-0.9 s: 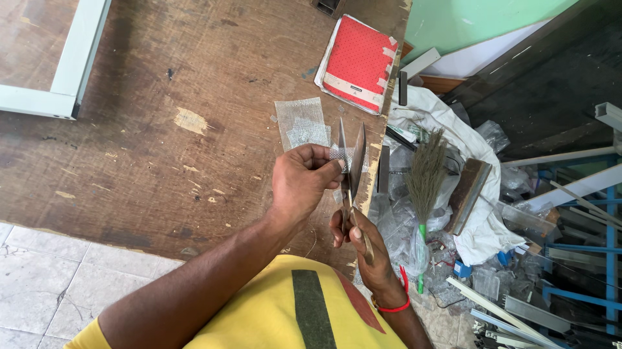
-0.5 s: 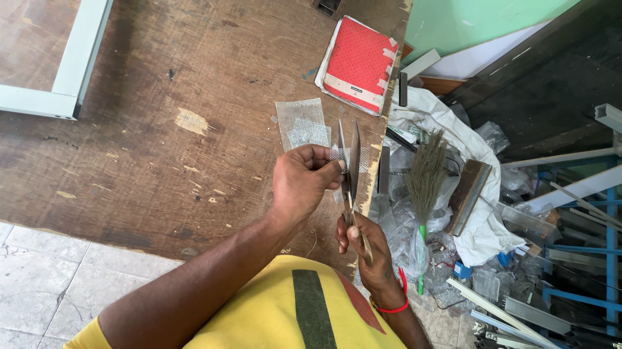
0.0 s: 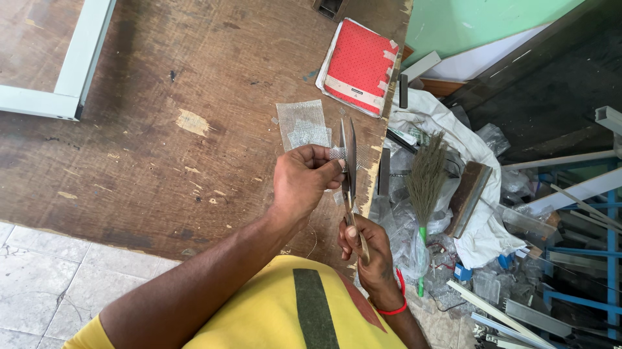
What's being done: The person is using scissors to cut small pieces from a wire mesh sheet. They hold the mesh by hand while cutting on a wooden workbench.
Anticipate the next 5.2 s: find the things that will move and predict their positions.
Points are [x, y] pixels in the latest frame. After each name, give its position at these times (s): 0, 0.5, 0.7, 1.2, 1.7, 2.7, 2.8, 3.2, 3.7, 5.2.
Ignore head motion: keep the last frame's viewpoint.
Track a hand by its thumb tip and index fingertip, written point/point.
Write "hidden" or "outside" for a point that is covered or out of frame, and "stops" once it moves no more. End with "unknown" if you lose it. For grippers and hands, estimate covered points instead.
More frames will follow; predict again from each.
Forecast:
large metal scissors: [350, 197] [356, 194] [360, 195] [344, 203] [344, 201] [351, 197] [360, 195] [374, 203] [367, 201] [347, 200]
small wire mesh strip: [339, 154] [333, 152] [326, 148] [326, 161] [335, 162] [307, 174] [304, 175] [296, 178] [299, 183] hidden
left hand: [339, 162]/[336, 161] [334, 158]/[330, 152] [325, 155]/[324, 145] [325, 161]/[323, 146] [333, 167]/[330, 155] [326, 166]/[326, 153] [320, 174]/[323, 161] [291, 184]/[279, 159] [294, 192]/[291, 172] [334, 151]/[331, 142]
right hand: [352, 227]/[343, 241] [359, 223]/[344, 236] [363, 223]/[345, 233] [352, 232]/[330, 237] [351, 230]/[329, 232] [351, 224]/[340, 238] [361, 222]/[347, 235] [374, 226]/[359, 238] [367, 225]/[354, 238] [355, 231]/[332, 230]

